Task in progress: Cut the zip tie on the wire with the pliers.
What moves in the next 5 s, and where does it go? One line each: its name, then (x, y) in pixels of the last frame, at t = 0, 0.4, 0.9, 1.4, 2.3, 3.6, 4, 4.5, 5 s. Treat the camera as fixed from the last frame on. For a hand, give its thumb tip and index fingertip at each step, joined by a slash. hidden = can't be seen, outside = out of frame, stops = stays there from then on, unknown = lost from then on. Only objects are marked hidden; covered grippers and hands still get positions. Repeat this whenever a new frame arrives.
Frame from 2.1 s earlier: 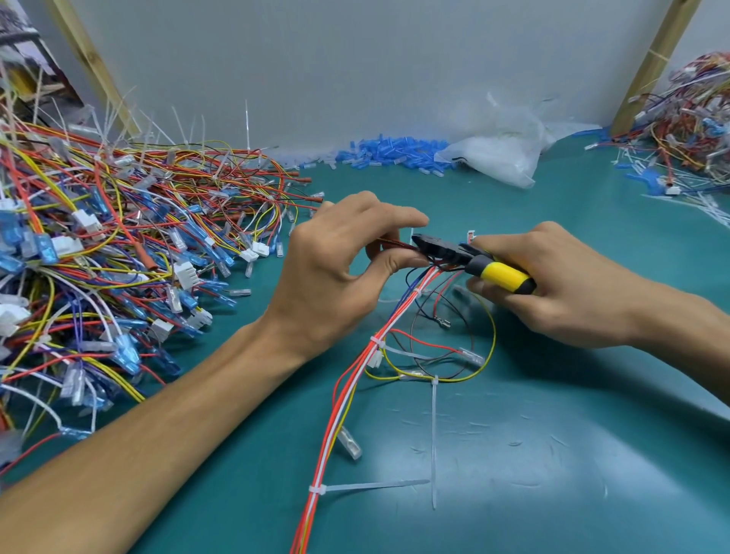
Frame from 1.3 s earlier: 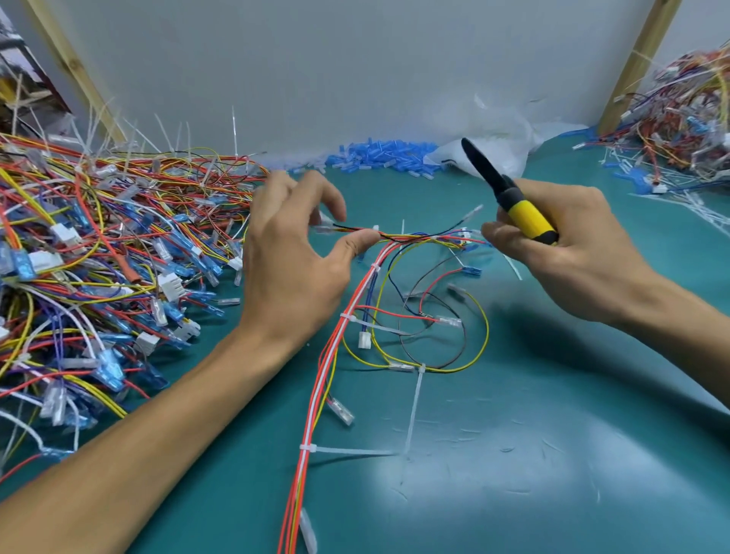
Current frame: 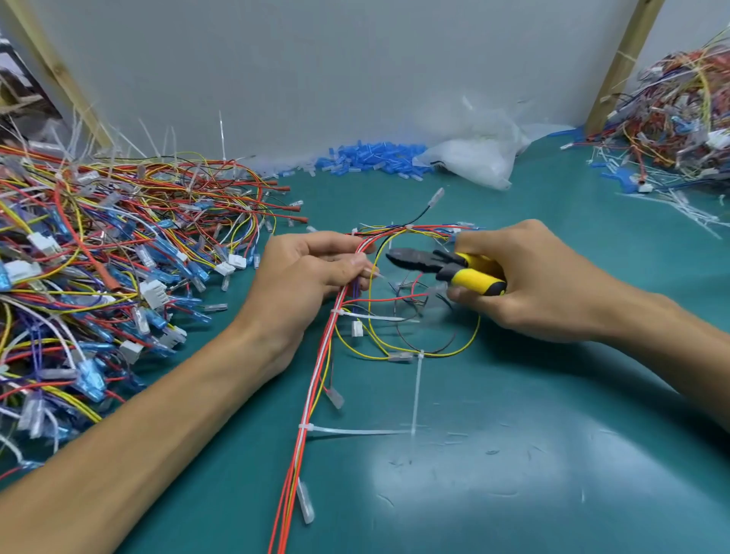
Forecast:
yellow-handled cutting pliers: (449, 267) (445, 269) (448, 270) (449, 273) (447, 279) (446, 279) (445, 279) (441, 282) (436, 288)
multicolored wire harness with zip ties: (336, 313) (344, 312) (351, 314) (359, 314) (343, 313) stops
left hand: (358, 265)/(366, 255) (364, 257)/(375, 248) (371, 265)/(389, 248) (378, 270)/(394, 249) (377, 272)/(396, 253) (375, 269)/(394, 262) (368, 269)/(389, 262) stops
right hand: (449, 288)/(484, 283) (450, 284)/(474, 277) (457, 284)/(478, 271) (456, 293)/(490, 277) (460, 288)/(485, 280) (458, 289)/(486, 278) (453, 289)/(477, 277) (441, 297)/(480, 290) (438, 308)/(481, 304)

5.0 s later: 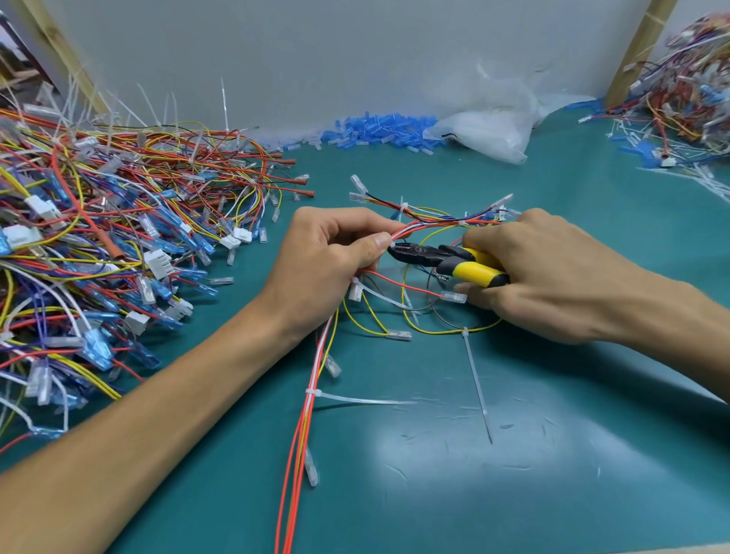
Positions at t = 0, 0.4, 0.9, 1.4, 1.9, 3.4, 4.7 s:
yellow-handled cutting pliers: (449, 262) (448, 258) (459, 238) (469, 223) (486, 197) (455, 237) (460, 236)
multicolored wire harness with zip ties: (349, 286) (351, 287) (350, 275) (366, 263) (360, 287) (394, 245) (405, 247)
left hand: (379, 240)/(400, 237) (381, 233)/(399, 239) (369, 229)/(391, 229) (389, 222)/(384, 220) (373, 279)/(358, 289) (385, 217)/(374, 201) (402, 212)/(375, 216)
right hand: (451, 282)/(496, 279) (452, 283)/(499, 281) (458, 268)/(506, 265) (468, 251)/(512, 248) (480, 226)/(527, 231) (446, 258)/(472, 259) (439, 265)/(499, 274)

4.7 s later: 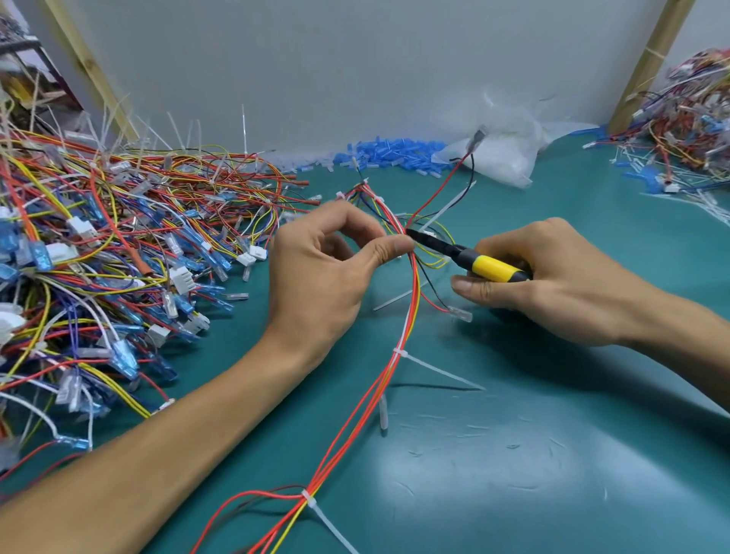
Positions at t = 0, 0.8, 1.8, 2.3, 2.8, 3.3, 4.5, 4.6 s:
multicolored wire harness with zip ties: (414, 268) (426, 284) (431, 279) (433, 281) (434, 281) (435, 288) stops
left hand: (412, 235)/(386, 239) (414, 252)/(398, 256) (406, 245)/(392, 250) (407, 250)/(392, 253) (411, 250)/(399, 245) (413, 256)/(403, 257) stops
right hand: (446, 286)/(505, 296) (457, 285)/(478, 275) (454, 293)/(495, 292) (453, 293)/(489, 290) (454, 294)/(499, 299) (453, 300)/(499, 296) (445, 285)/(496, 293) (455, 284)/(496, 291)

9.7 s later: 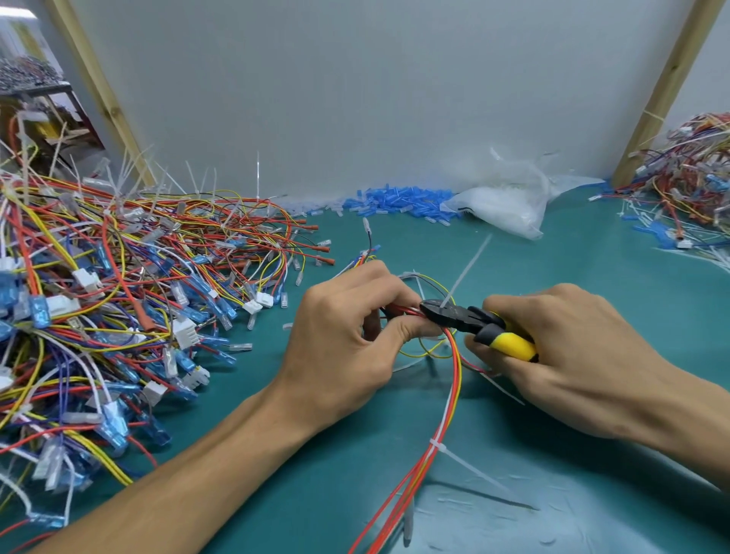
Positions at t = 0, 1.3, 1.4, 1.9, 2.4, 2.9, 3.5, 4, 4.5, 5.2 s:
yellow-handled cutting pliers: (482, 327) (485, 323) (483, 322) (476, 326) (476, 331) (478, 332) (484, 331) (490, 331) (488, 332) (500, 325)
left hand: (426, 316)/(419, 319) (425, 313)/(412, 317) (427, 312)/(410, 315) (422, 311)/(407, 316) (421, 318)/(403, 325) (429, 320)/(403, 327) (434, 321)/(408, 327) (436, 322)/(454, 275) (432, 320)/(421, 321) (431, 306)/(422, 306)
right hand: (476, 344)/(522, 350) (488, 331)/(504, 330) (486, 338)/(500, 334) (472, 344)/(491, 343) (461, 352)/(494, 355) (461, 356)/(495, 364) (478, 346)/(526, 362) (484, 348)/(532, 361) (489, 350)/(494, 347) (491, 340)/(509, 345)

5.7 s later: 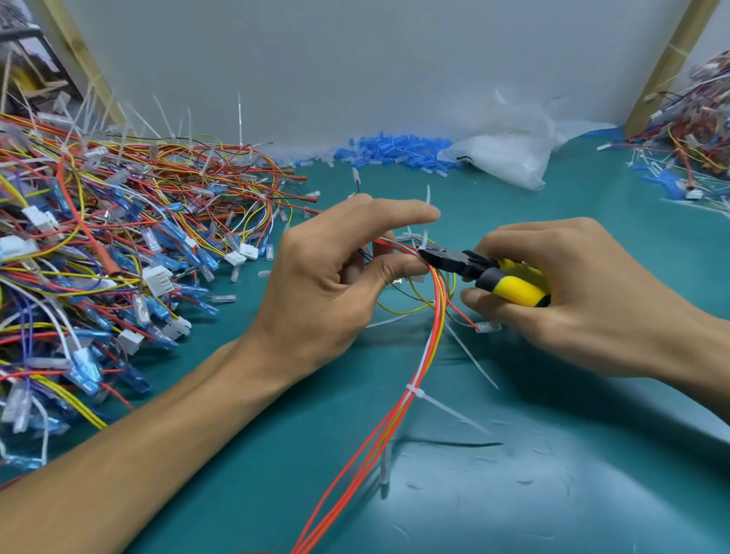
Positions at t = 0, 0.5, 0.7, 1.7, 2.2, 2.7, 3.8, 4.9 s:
yellow-handled cutting pliers: (485, 271) (477, 279) (479, 282) (471, 289) (472, 282) (512, 230) (487, 255) (485, 254)
multicolored wire harness with zip ties: (439, 289) (445, 301) (443, 304) (439, 311) (439, 303) (411, 269) (401, 314) (373, 273)
left hand: (414, 249)/(422, 212) (420, 266)/(426, 216) (412, 267)/(425, 227) (412, 271)/(425, 244) (418, 264)/(418, 234) (393, 230)/(387, 227) (421, 332)/(367, 359) (390, 253)/(388, 271)
right hand: (469, 294)/(498, 299) (464, 301)/(491, 302) (466, 307)/(507, 312) (463, 309)/(512, 320) (463, 308)/(515, 318) (481, 253)/(535, 269) (478, 280)/(507, 289) (473, 276)/(509, 286)

